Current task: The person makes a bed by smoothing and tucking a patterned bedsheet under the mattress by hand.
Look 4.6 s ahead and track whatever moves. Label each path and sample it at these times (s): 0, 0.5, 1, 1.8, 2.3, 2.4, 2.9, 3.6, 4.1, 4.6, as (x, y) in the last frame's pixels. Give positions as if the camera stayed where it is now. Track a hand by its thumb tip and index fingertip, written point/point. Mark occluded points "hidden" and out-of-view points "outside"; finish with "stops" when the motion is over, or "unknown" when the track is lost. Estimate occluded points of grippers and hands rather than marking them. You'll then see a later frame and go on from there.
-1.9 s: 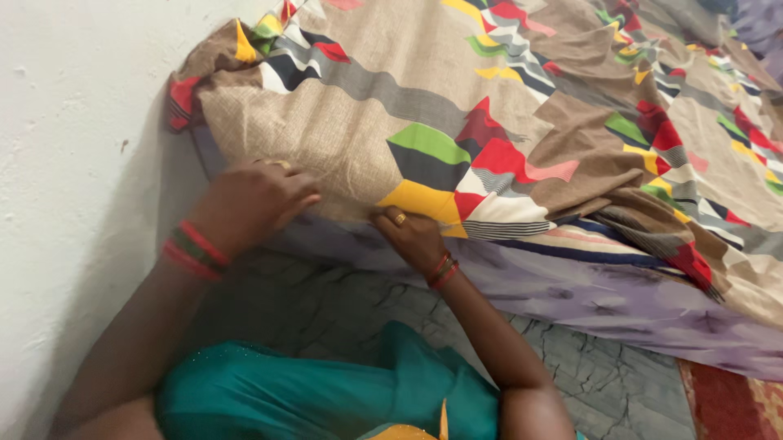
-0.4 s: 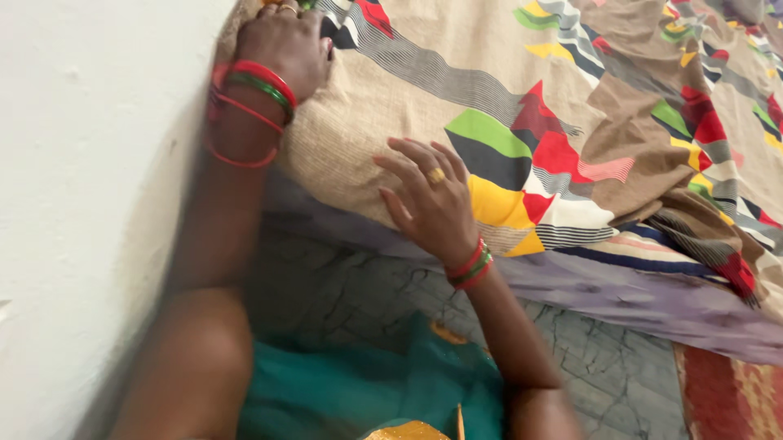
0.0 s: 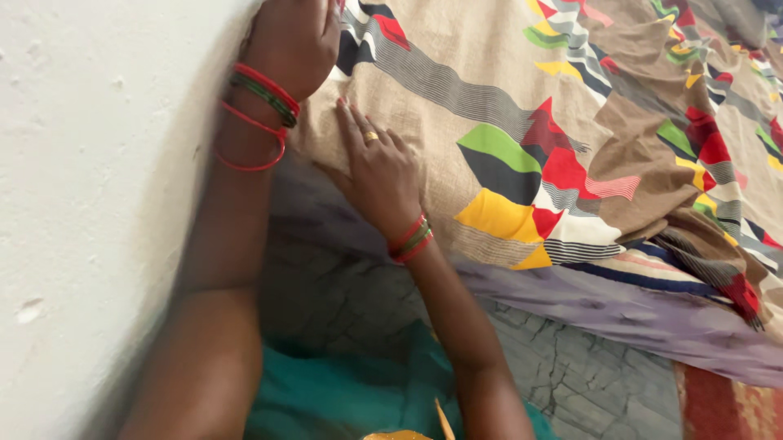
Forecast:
beige geometric-patterned bedsheet: (563, 122) (576, 135) (607, 157) (574, 148) (581, 146) (581, 148) (580, 145) (593, 145) (584, 148) (583, 149)
left hand: (334, 8)/(331, 5) (342, 20)/(331, 6) (363, 102)/(370, 89) (353, 82)/(335, 49) (353, 90)/(337, 59) (383, 121)/(386, 71) (383, 205)/(424, 152) (397, 202)/(416, 152) (394, 201)/(408, 154) (396, 216)/(419, 152)
right hand: (318, 165)/(343, 96) (450, 109)/(456, 107) (545, 53)/(545, 58) (302, 192)/(316, 135) (390, 229)/(404, 180) (387, 223)/(400, 178) (427, 240)/(437, 196) (479, 248)/(476, 242) (443, 245)/(448, 241) (480, 236)/(490, 236)

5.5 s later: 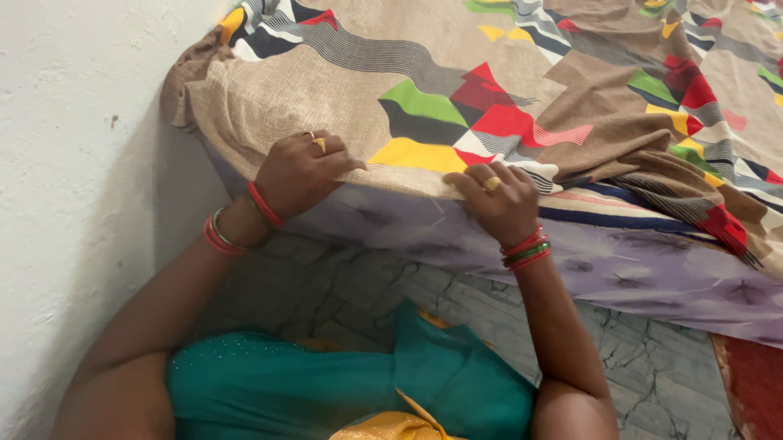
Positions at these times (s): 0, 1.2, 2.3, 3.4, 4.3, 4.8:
beige geometric-patterned bedsheet: (516, 86) (509, 82) (456, 75) (513, 100) (551, 113) (550, 113)
left hand: (348, 175)/(356, 167) (356, 187)/(344, 173) (277, 162)/(282, 158) (320, 202)/(322, 201) (386, 195)/(392, 184) (535, 183)/(525, 169)
right hand: (460, 181)/(451, 177) (416, 208)/(404, 192) (324, 187)/(306, 171) (345, 218)/(333, 190) (493, 236)/(479, 215) (549, 219)/(539, 203)

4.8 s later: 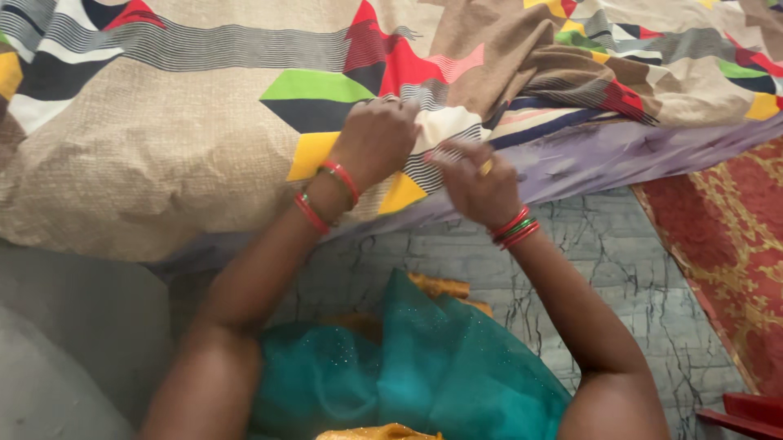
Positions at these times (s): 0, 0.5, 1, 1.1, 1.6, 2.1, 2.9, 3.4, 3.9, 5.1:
beige geometric-patterned bedsheet: (410, 49) (413, 52) (414, 64) (413, 62) (410, 62) (409, 71) (408, 71) (407, 74) (405, 76) (401, 69)
left hand: (421, 130)/(407, 119) (414, 132)/(406, 130) (413, 128)/(400, 123) (412, 131)/(399, 128) (411, 134)/(398, 131) (411, 136)/(395, 130) (418, 153)/(406, 144) (416, 159)/(410, 156) (426, 176)/(426, 173) (399, 189)/(429, 163)
right hand: (444, 166)/(427, 154) (469, 120)/(501, 134) (517, 116)/(529, 126) (513, 121)/(520, 115) (545, 148)/(553, 138) (569, 141)/(520, 138) (557, 167)/(530, 158) (569, 155)/(533, 149) (549, 157)/(522, 138) (450, 182)/(453, 158)

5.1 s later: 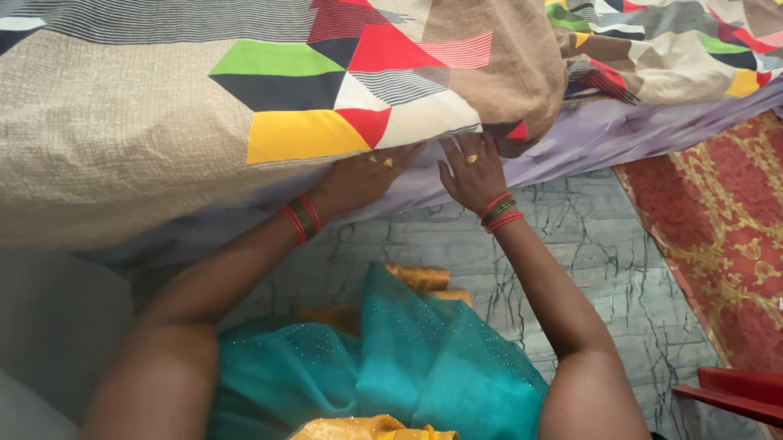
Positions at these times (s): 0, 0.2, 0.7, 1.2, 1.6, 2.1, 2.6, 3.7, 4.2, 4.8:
beige geometric-patterned bedsheet: (391, 42) (389, 41) (396, 39) (398, 39) (400, 34) (391, 25) (381, 24) (378, 24) (384, 31) (382, 51)
left hand: (388, 170)/(420, 142) (402, 166)/(427, 128) (403, 204)/(406, 142) (340, 116)/(354, 89) (332, 92)/(342, 76) (334, 134)/(340, 113) (329, 170)/(331, 135) (306, 151)/(296, 94) (299, 150)/(286, 103) (271, 178)/(261, 125)
right hand: (440, 164)/(444, 138) (429, 158)/(445, 121) (425, 145)/(449, 110) (426, 144)/(448, 111) (402, 174)/(388, 153) (375, 179)/(367, 165) (362, 150)/(340, 117) (304, 167)/(285, 75) (293, 163)/(287, 84) (282, 167)/(277, 104)

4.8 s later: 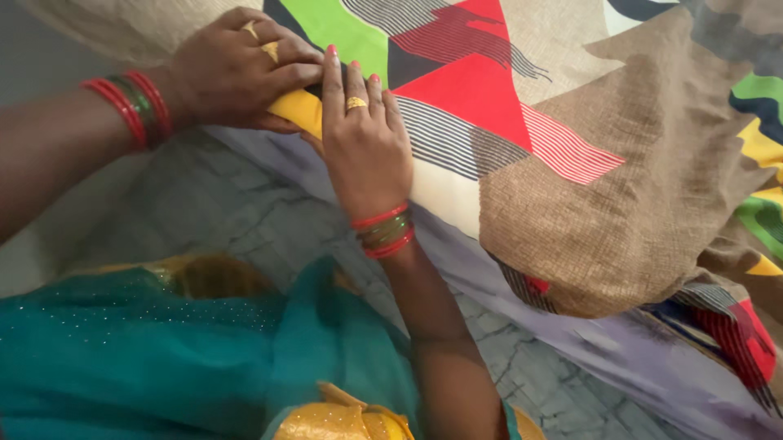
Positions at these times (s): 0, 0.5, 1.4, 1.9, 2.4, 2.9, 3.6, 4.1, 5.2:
beige geometric-patterned bedsheet: (508, 73) (505, 58) (497, 3) (456, 11) (436, 16) (457, 25) (448, 9) (454, 14) (443, 24)
left hand: (301, 128)/(322, 68) (297, 115)/(321, 53) (170, 39)/outside outside (66, 3)/outside outside outside outside outside
right hand: (311, 122)/(337, 47) (295, 125)/(328, 36) (281, 119)/outside (192, 42)/outside (193, 34)/outside (200, 28)/outside (207, 59)/outside (202, 74)/outside (214, 82)/(153, 28)

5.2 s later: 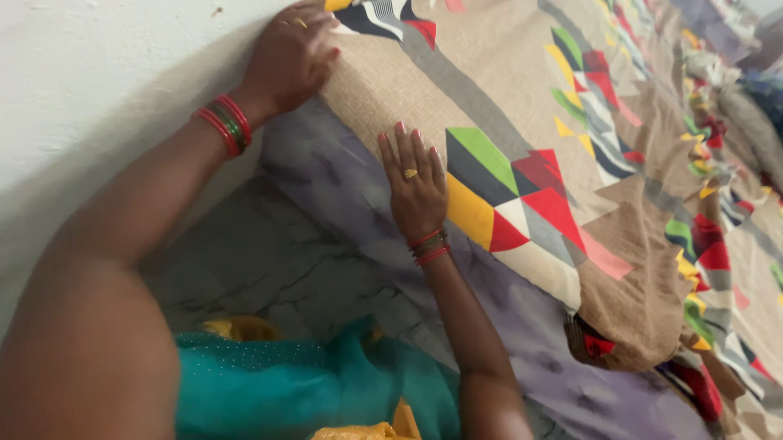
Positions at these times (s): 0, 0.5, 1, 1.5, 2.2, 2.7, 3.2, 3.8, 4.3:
beige geometric-patterned bedsheet: (573, 169) (574, 184) (575, 179) (578, 176) (563, 172) (555, 173) (548, 175) (548, 182) (558, 183)
left hand: (332, 50)/(331, 25) (302, 76)/(314, 45) (404, 135)/(425, 114) (395, 145)/(417, 124) (461, 230)/(482, 170) (453, 196)/(485, 180) (442, 199)/(467, 182) (483, 243)/(482, 208) (523, 282)/(548, 242)
right hand: (404, 168)/(384, 134) (379, 173)/(366, 148) (381, 179)/(368, 160) (446, 216)/(487, 155) (446, 213)/(472, 183) (485, 248)/(495, 217) (520, 277)/(514, 253) (493, 268)/(485, 248) (477, 271)/(476, 255)

